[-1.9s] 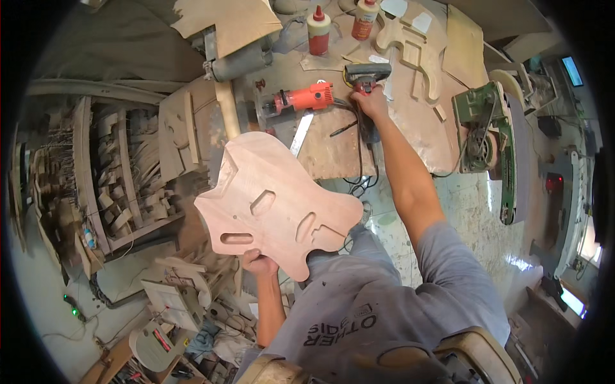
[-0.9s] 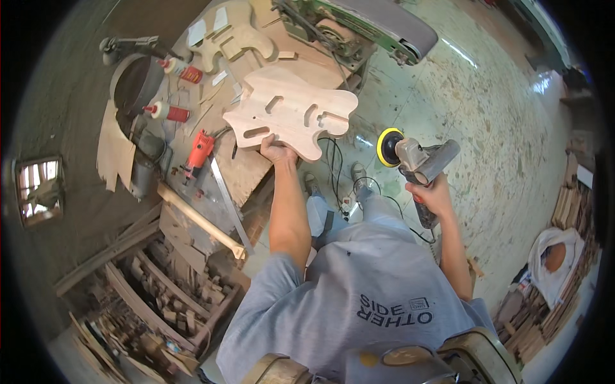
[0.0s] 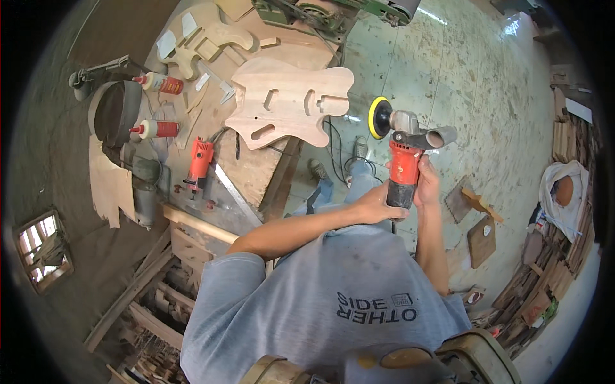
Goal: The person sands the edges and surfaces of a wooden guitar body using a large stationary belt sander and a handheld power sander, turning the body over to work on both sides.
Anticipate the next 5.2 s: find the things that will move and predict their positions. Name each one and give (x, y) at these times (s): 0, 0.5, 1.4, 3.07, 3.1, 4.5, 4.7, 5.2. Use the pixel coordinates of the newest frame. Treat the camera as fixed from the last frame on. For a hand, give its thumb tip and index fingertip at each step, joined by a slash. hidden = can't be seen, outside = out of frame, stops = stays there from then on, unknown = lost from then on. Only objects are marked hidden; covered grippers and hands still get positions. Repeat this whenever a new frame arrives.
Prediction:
red handheld power sander with yellow pad: (404, 156) (394, 156) (360, 151) (368, 145) (370, 145) (359, 148) stops
left hand: (407, 215)/(403, 188) (403, 210)/(397, 186) (301, 98)/(271, 78) unknown
right hand: (425, 156)/(403, 145) (401, 152)/(390, 147) (352, 164)/(358, 149) (366, 159)/(368, 145) (369, 161)/(370, 146) (349, 161)/(358, 146) stops

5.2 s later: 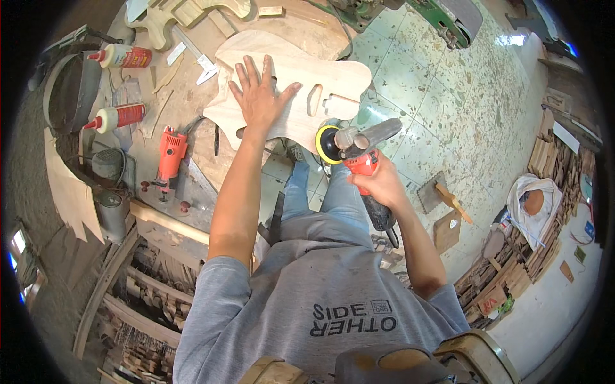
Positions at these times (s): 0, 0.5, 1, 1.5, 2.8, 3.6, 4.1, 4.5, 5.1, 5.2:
red handheld power sander with yellow pad: (361, 162) (359, 163) (362, 163) (365, 160) (385, 164) (372, 144) (377, 143) (371, 141) stops
right hand: (352, 178)/(361, 160) (349, 180)/(360, 162) (355, 182)/(362, 163) (359, 179)/(362, 161) (383, 183)/(389, 159) (382, 152)/(372, 132) (386, 153)/(377, 127) (381, 150)/(372, 129) stops

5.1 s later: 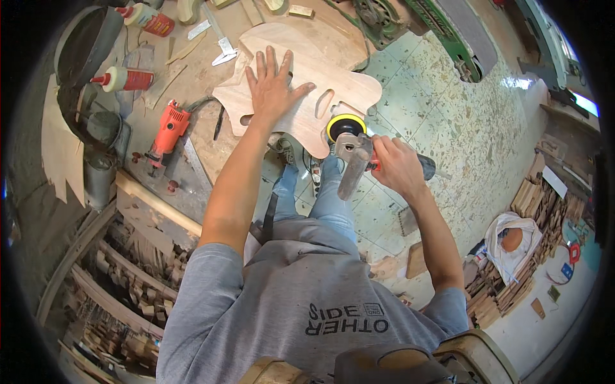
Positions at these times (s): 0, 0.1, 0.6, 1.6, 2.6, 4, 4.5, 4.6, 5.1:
red handheld power sander with yellow pad: (372, 154) (371, 152) (373, 154) (380, 162) (367, 170) (359, 167) stops
right hand: (378, 165)/(375, 142) (378, 165)/(375, 141) (379, 168)/(377, 142) (384, 171)/(384, 148) (359, 187)/(369, 162) (349, 183)/(357, 165) stops

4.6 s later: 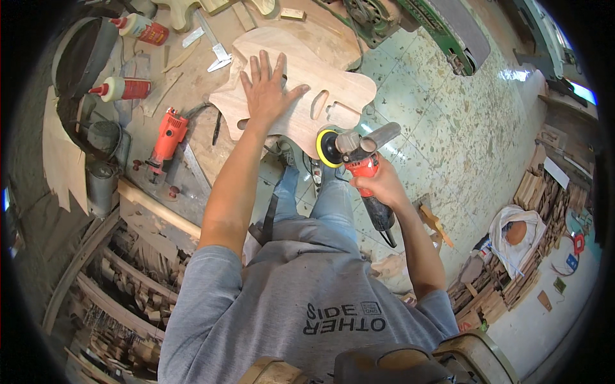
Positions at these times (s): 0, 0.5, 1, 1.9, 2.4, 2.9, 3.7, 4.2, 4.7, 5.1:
right hand: (353, 182)/(359, 163) (351, 183)/(356, 165) (355, 180)/(359, 160) (368, 189)/(367, 170) (360, 182)/(360, 164) (348, 180)/(357, 160) (349, 179)/(357, 161) (348, 179)/(356, 162) (349, 180)/(356, 160) (360, 188)/(361, 169)

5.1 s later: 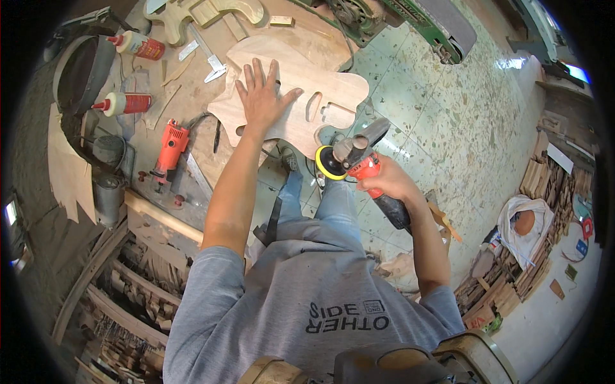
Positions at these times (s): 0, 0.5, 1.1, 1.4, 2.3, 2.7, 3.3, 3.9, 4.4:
red handheld power sander with yellow pad: (364, 167) (370, 168) (358, 161) (355, 161) (352, 161) (352, 163) (353, 161) (356, 158) (397, 180)
right hand: (360, 186)/(359, 167) (369, 186)/(368, 166) (352, 178)/(357, 160) (349, 179)/(354, 161) (346, 180)/(351, 161) (347, 183)/(351, 163) (345, 180)/(351, 161) (349, 178)/(352, 160) (392, 198)/(392, 176)

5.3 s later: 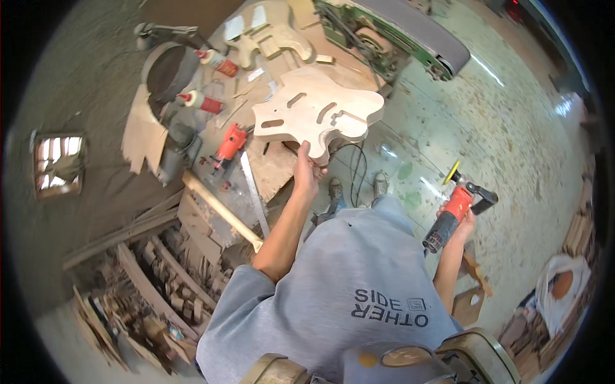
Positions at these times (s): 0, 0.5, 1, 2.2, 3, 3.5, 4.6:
pale wooden guitar body with routed cavities: (312, 110) (294, 104) (282, 103) (296, 132) (305, 119) (305, 119) (315, 118)
red handheld power sander with yellow pad: (457, 204) (458, 182) (447, 174) (382, 131) (276, 173) (258, 175) (242, 178)
left hand: (304, 141)/(320, 149) (254, 121)/(272, 127) (236, 113)/(254, 123) (306, 167)/(315, 178) (301, 202)/(316, 194) (282, 202)/(267, 201) (261, 197)/(251, 195)
right hand: (471, 206)/(454, 196) (463, 178)/(452, 179) (450, 170)/(440, 172) (374, 141)/(380, 124) (264, 188)/(268, 166) (254, 177)/(252, 174) (369, 118)/(373, 115)

